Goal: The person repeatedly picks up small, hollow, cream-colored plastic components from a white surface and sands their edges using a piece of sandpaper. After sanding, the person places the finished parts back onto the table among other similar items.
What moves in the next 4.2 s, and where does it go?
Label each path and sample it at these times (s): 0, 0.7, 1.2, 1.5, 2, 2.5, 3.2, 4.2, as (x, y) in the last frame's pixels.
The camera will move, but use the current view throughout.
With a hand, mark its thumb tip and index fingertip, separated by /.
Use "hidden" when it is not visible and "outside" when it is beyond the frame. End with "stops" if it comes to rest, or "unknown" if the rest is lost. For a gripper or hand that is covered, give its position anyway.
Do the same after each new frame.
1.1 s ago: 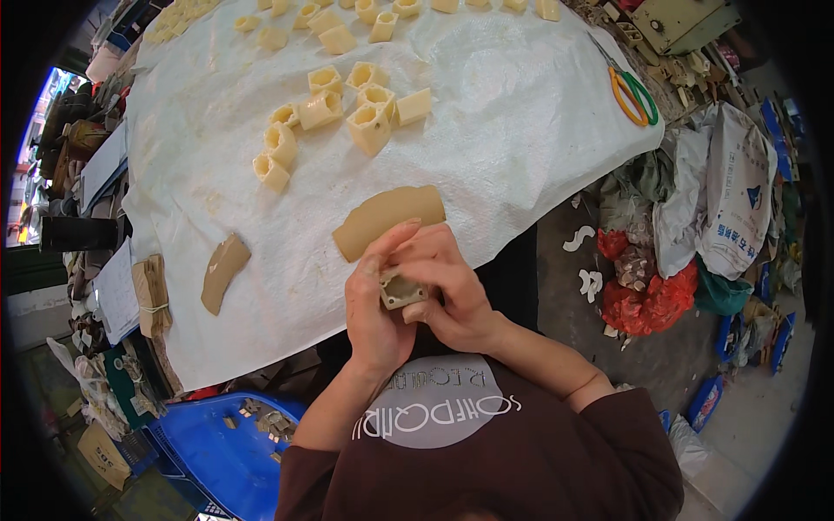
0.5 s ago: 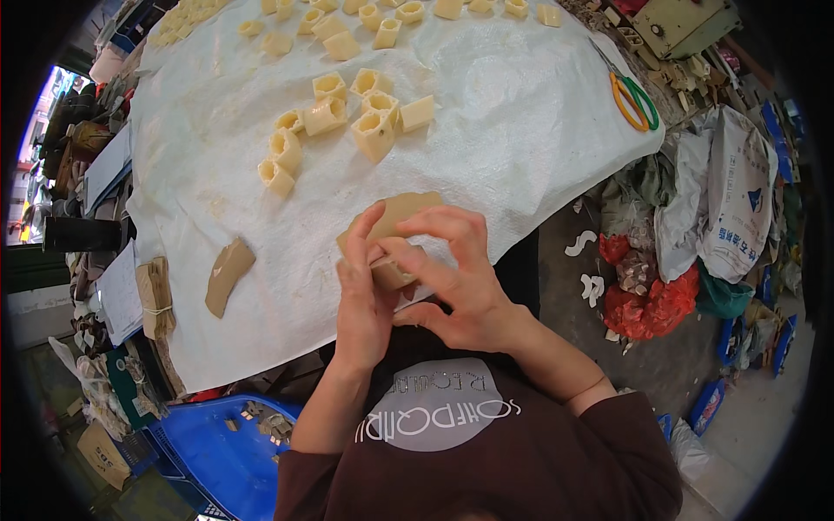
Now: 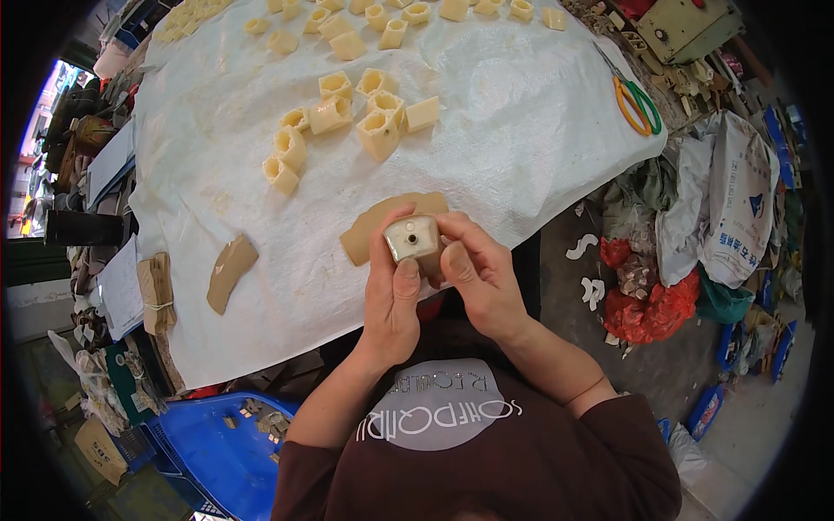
hollow cream plastic part with tan wrapping: (413, 242) (414, 271) (432, 298) (447, 312) (442, 295) (438, 282) (413, 286) hidden
left hand: (410, 261)/(409, 209) (394, 271)/(408, 230) (422, 303)/(435, 255) (427, 312)/(451, 266) (429, 293)/(452, 261) (414, 265)/(443, 251) (379, 284)/(407, 257) (221, 391)/(204, 391)
right hand: (433, 259)/(424, 227) (435, 269)/(419, 252) (442, 249)/(425, 247) (439, 277)/(436, 290) (446, 270)/(415, 279) (461, 261)/(409, 263) (428, 274)/(394, 256) (396, 246)/(391, 233)

